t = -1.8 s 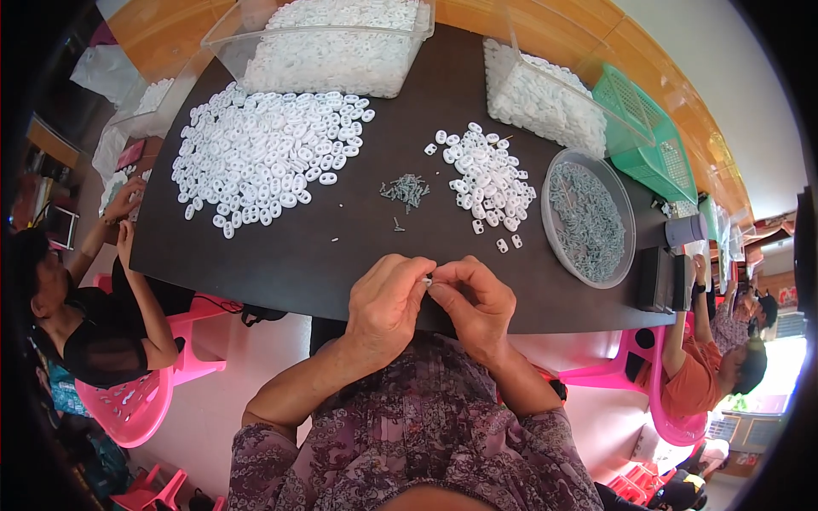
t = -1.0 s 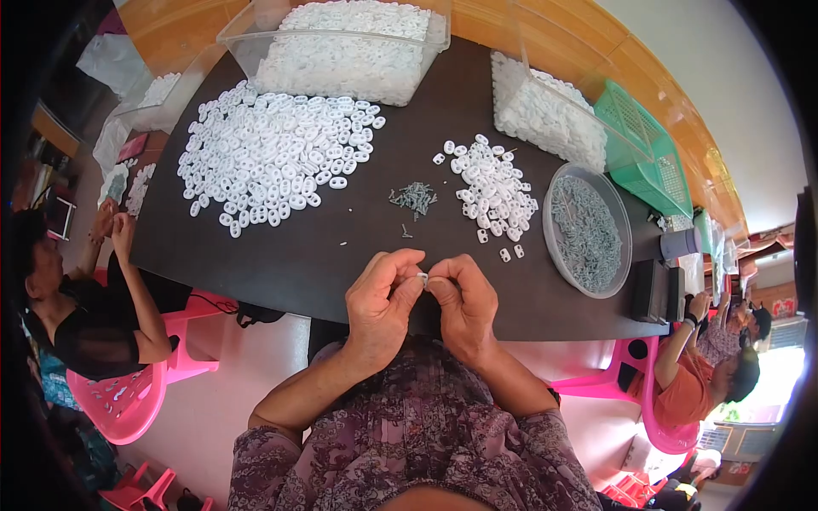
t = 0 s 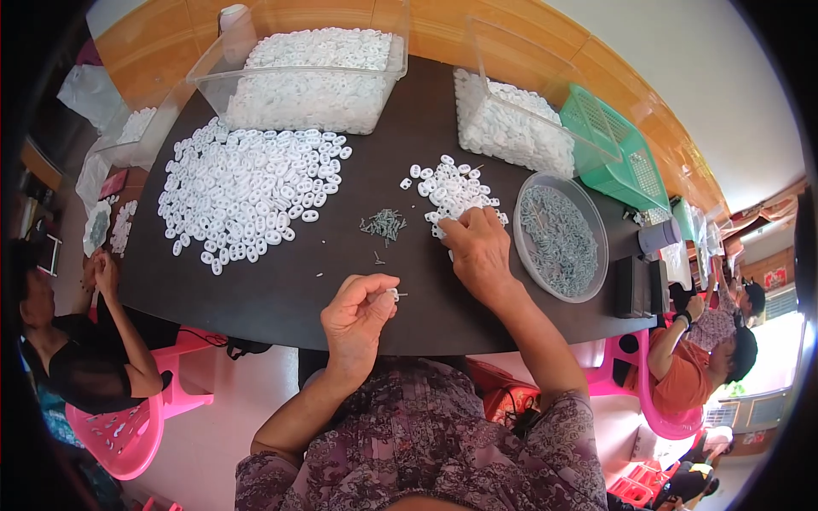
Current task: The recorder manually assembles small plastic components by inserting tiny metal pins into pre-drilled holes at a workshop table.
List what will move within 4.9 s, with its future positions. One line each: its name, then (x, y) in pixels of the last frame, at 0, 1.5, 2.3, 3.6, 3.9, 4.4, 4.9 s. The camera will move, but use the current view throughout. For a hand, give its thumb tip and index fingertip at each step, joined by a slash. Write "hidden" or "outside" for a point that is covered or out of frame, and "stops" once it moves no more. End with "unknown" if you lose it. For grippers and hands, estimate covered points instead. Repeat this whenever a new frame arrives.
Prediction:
white oval plastic shell: hidden (409, 253) (414, 278) (399, 287) (399, 289) (400, 292) (399, 298)
right hand: (452, 238)/(447, 226) (420, 259)/(416, 245) (421, 278)/(417, 266) (408, 294)/(405, 283) (401, 303)/(404, 282) (401, 307)/(408, 279) (397, 317)/(406, 282)

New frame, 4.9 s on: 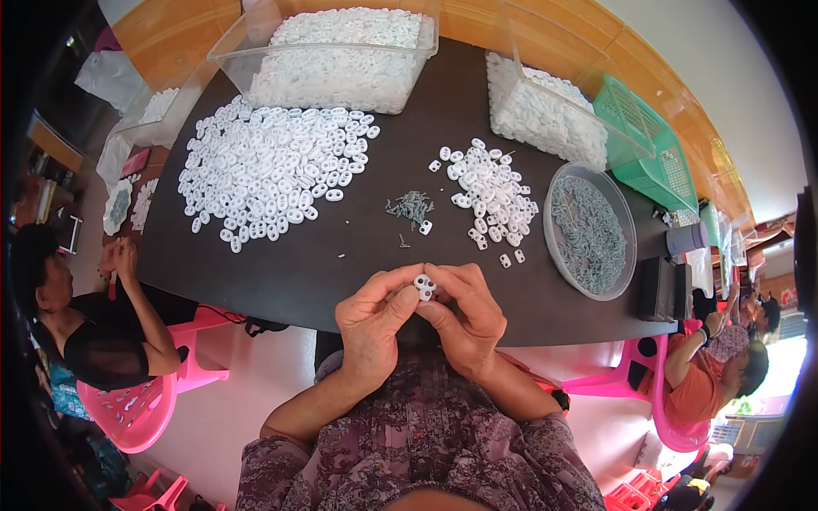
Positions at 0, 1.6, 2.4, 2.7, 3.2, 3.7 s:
white oval plastic shell: (423, 284) (418, 298) (416, 303) (418, 300) hidden hidden
left hand: (412, 289)/(418, 268) (409, 307)/(411, 279) (408, 310)/(409, 287) (409, 300)/(411, 285) (362, 260)/(363, 242) (389, 250)/(394, 238)
right hand: (420, 303)/(431, 268) (411, 310)/(426, 284) (410, 309)/(422, 288) (411, 304)/(423, 287) (573, 141)/(575, 134) (467, 207)/(458, 201)

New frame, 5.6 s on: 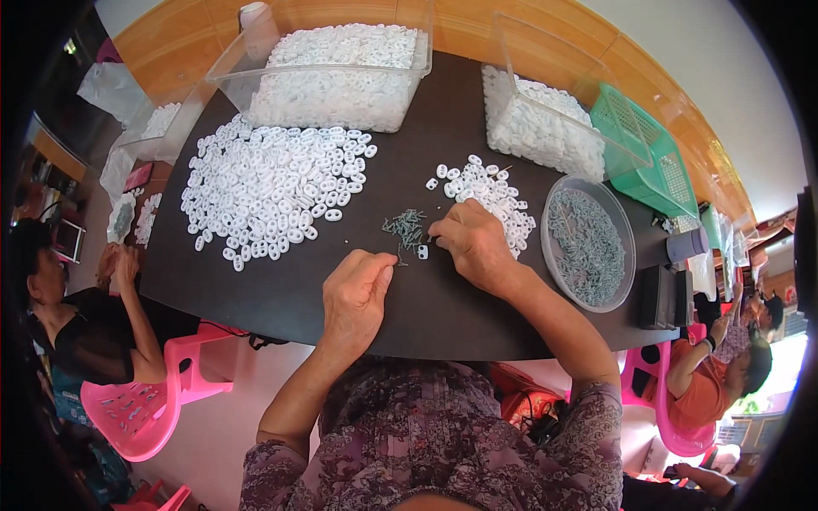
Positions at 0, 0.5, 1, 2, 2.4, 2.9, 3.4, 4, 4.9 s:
tiny metal pin: (401, 264) (400, 265) (399, 265) (407, 265) (405, 265) (419, 268) (469, 276) (483, 282) (474, 283)
right hand: (443, 239)/(439, 234) (445, 240)/(440, 239) (438, 241)/(437, 242) (416, 266)/(415, 267) (432, 253)/(432, 251) (424, 280)/(427, 275) (471, 285)/(473, 283) (483, 290)/(488, 287) (478, 288)/(483, 286)

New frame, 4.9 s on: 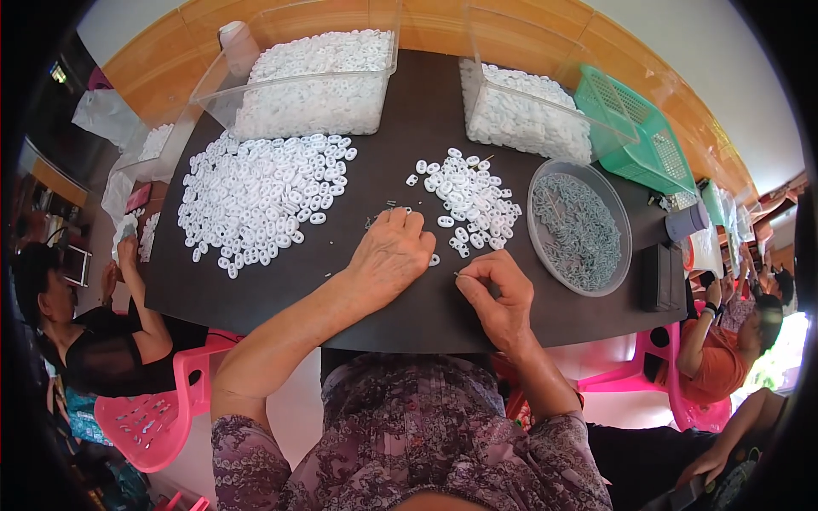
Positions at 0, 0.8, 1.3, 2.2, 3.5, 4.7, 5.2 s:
small white plastic insert: hidden hidden (414, 270) (407, 277) (391, 283) (382, 281) (393, 285)
tiny metal pin: (456, 273) (458, 273) (425, 280) (415, 283) (397, 282) (392, 279) (400, 286)
left hand: (413, 251)/(412, 248) (408, 248)/(421, 244) (414, 266)/(417, 269) (409, 278)/(409, 281) (389, 285)/(396, 275) (378, 281)/(387, 272) (386, 284)/(392, 273)
right hand: (464, 279)/(468, 276) (466, 280)/(470, 277) (437, 285)/(439, 280) (423, 289)/(426, 285) (410, 284)/(407, 284) (450, 267)/(442, 252) (429, 275)/(431, 266)

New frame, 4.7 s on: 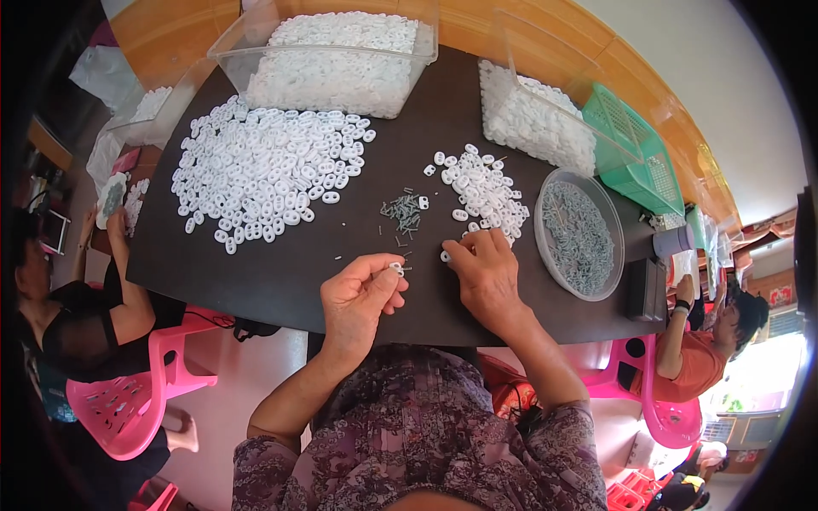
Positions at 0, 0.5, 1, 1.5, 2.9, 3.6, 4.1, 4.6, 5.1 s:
small white plastic insert: (396, 270) (407, 275) (406, 278) (405, 277) (408, 283) hidden hidden hidden hidden
white oval plastic shell: (446, 255) (441, 260) (421, 261) (415, 264) (412, 275) (413, 284) (408, 288) (410, 293) (416, 295)
left hand: (394, 269)/(401, 261) (402, 273)/(407, 261) (403, 277)/(403, 269) (402, 275)/(400, 269) (400, 280)/(406, 258) (402, 292)/(406, 270) (398, 290)/(401, 272) (400, 299)/(404, 274) (405, 296)/(408, 282)
right hand: (458, 261)/(453, 246) (442, 267)/(444, 258) (431, 265)/(427, 253) (425, 269)/(423, 256) (415, 291)/(419, 268) (408, 298)/(421, 272) (402, 302)/(418, 272) (399, 310)/(414, 279) (408, 299)/(420, 282)

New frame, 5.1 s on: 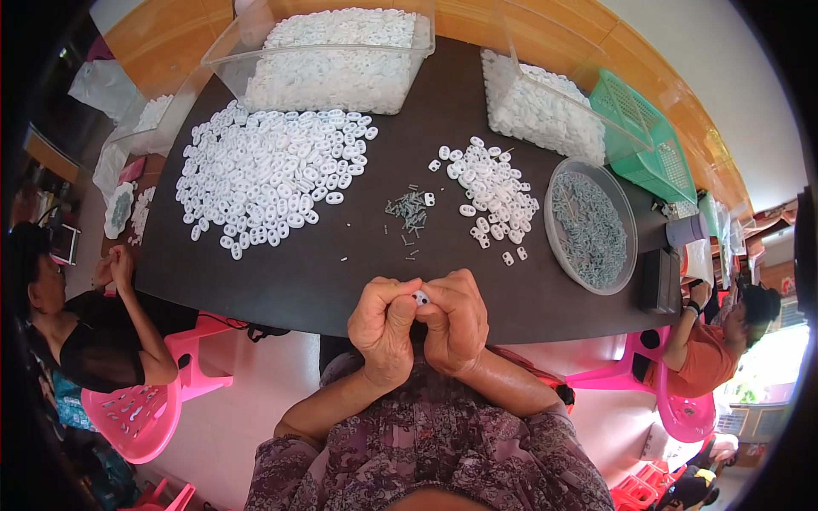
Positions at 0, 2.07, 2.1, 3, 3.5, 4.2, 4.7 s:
small white plastic insert: (429, 199) hidden hidden hidden hidden (466, 281) (443, 275)
tiny metal pin: hidden (473, 260) (474, 260) (485, 274) (487, 271) (476, 272) (449, 280)
left hand: (411, 299)/(414, 283) (417, 214)/(420, 212) (418, 214)/(420, 211) (442, 245)/(447, 241) (447, 252)/(451, 245) (459, 284)/(458, 273) (433, 276)/(445, 266)
right hand: (414, 301)/(425, 284) (478, 266)/(481, 260) (480, 267)/(484, 261) (491, 279)/(494, 275) (493, 274)/(495, 271) (484, 276)/(486, 270) (457, 282)/(456, 279)

